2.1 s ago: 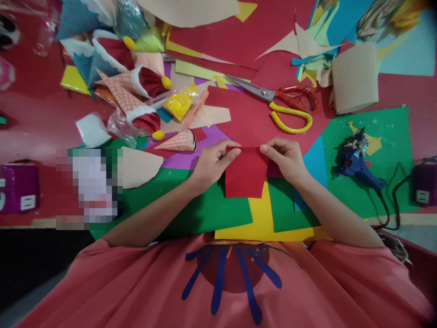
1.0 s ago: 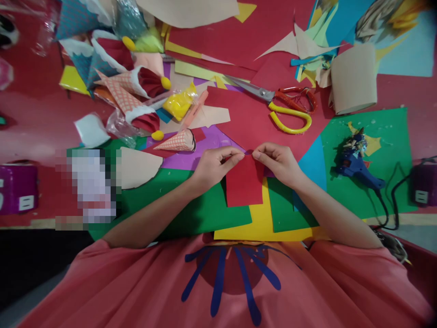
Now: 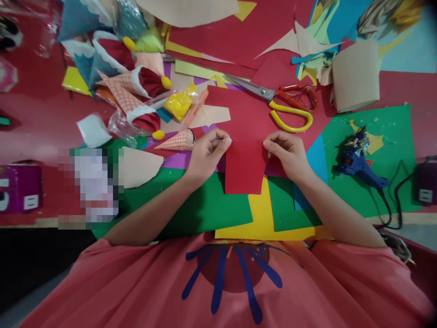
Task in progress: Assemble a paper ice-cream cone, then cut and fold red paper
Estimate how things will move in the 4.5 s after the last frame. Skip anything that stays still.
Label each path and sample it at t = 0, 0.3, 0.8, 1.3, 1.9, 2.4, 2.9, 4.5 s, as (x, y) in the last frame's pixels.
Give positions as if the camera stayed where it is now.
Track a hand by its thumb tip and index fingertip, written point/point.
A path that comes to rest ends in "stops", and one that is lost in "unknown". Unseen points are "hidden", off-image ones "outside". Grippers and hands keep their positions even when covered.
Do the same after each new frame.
scissors with red and yellow handles: (277, 97) (277, 97) (277, 97) (277, 97) (277, 97) (275, 97) (283, 92) (314, 169)
creased red paper sheet: (245, 166) (244, 165) (243, 166) (241, 160) (245, 157) (243, 153) (240, 150) (240, 155)
left hand: (236, 136)/(227, 145) (235, 135)/(225, 144) (234, 137)/(224, 147) (231, 137)/(229, 143) (241, 156)/(244, 145) (238, 153)/(244, 143) (235, 150)/(240, 139) (237, 157)/(243, 147)
right hand: (261, 141)/(265, 148) (263, 139)/(265, 149) (259, 156)/(242, 146) (258, 152)/(249, 148) (256, 150)/(253, 141) (290, 118)/(282, 94) (289, 109)/(286, 86) (301, 184)/(296, 156)

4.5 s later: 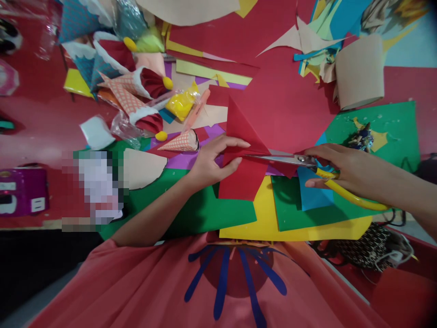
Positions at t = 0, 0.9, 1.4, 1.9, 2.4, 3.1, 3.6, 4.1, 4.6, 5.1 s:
scissors with red and yellow handles: (318, 168) (322, 168) (324, 168) (325, 168) (325, 168) (320, 169) (317, 169) (311, 169) (307, 169) (303, 170)
left hand: (240, 157)/(247, 147) (239, 156)/(244, 139) (240, 157)/(247, 141) (241, 158)/(247, 142) (242, 159)/(247, 133) (245, 161)/(250, 138) (245, 162)/(251, 139) (247, 164)/(253, 141) (248, 164)/(254, 141) unknown

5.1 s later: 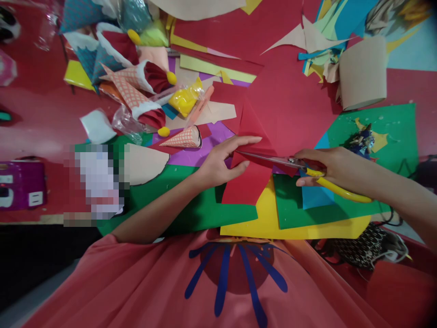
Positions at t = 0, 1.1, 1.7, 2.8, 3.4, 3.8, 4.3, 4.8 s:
scissors with red and yellow handles: (307, 169) (304, 168) (314, 120) (306, 118) stops
creased red paper sheet: hidden (253, 152) (243, 125) (250, 133) (252, 135) (250, 143) (251, 150) (252, 157)
small red paper rectangle: hidden hidden (244, 170) (253, 172) stops
right hand: (292, 182)/(290, 165) (289, 181)/(289, 166) (316, 133)/(311, 112) (256, 146)/(252, 127) (263, 147)/(253, 131) (272, 136)/(258, 133) (266, 141)/(260, 140) (254, 155)/(252, 156)

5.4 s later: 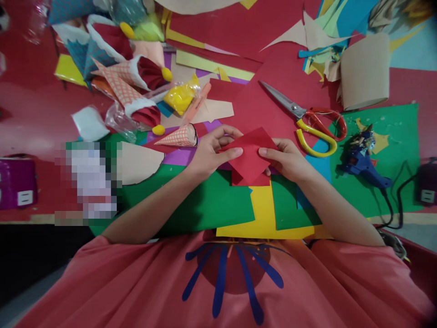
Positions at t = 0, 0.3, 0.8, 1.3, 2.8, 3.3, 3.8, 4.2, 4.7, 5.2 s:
creased red paper sheet: (251, 154) (253, 141) (253, 134) (249, 134) (256, 128) (252, 140) (254, 133) (250, 139) (246, 147) (247, 153)
left hand: (245, 149)/(239, 137) (236, 137)/(228, 126) (231, 129)/(224, 124) (232, 127)/(224, 132) (238, 146)/(244, 130) (238, 145)/(238, 136) (239, 147)/(238, 141) (241, 146)/(235, 141) (238, 141)/(232, 127) (245, 149)/(238, 127)
right hand: (258, 149)/(253, 151) (267, 140)/(265, 143) (273, 128)/(280, 131) (269, 135)/(272, 140) (264, 138)/(278, 108) (269, 146)/(264, 137) (266, 145)/(266, 140) (257, 150)/(263, 149) (250, 155)/(261, 137) (254, 147)/(258, 149)

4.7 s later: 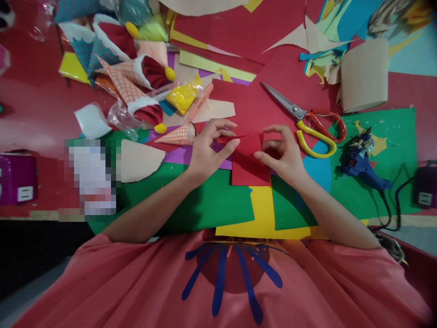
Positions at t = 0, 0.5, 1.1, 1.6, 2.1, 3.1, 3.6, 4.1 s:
left hand: (239, 140)/(233, 127) (246, 148)/(239, 127) (244, 142)/(238, 137) (245, 146)/(239, 139) (246, 147)/(238, 139) (246, 144)/(235, 144) (246, 145)/(233, 150) (246, 141)/(234, 148)
right hand: (251, 155)/(262, 137) (255, 147)/(259, 149) (260, 143)/(258, 148) (257, 146)/(258, 149) (260, 143)/(258, 149) (261, 141)/(264, 146) stops

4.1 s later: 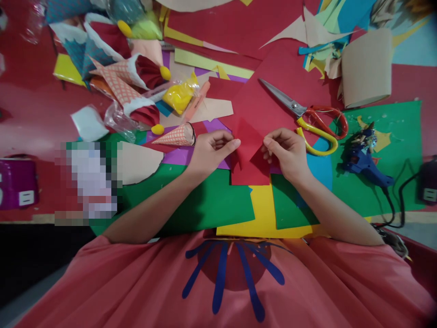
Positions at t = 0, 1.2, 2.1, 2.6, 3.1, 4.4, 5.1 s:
creased red paper sheet: (249, 143) (245, 144) (243, 146) stops
left hand: (244, 140)/(232, 147) (243, 134)/(226, 147) (238, 129)/(224, 140) (236, 129)/(223, 144) (238, 129)/(222, 141) (229, 124)/(225, 135) (223, 121)/(223, 132)
right hand: (261, 137)/(266, 143) (261, 141)/(265, 147) (259, 143)/(263, 149) (259, 142)/(263, 149) (257, 145)/(264, 150) stops

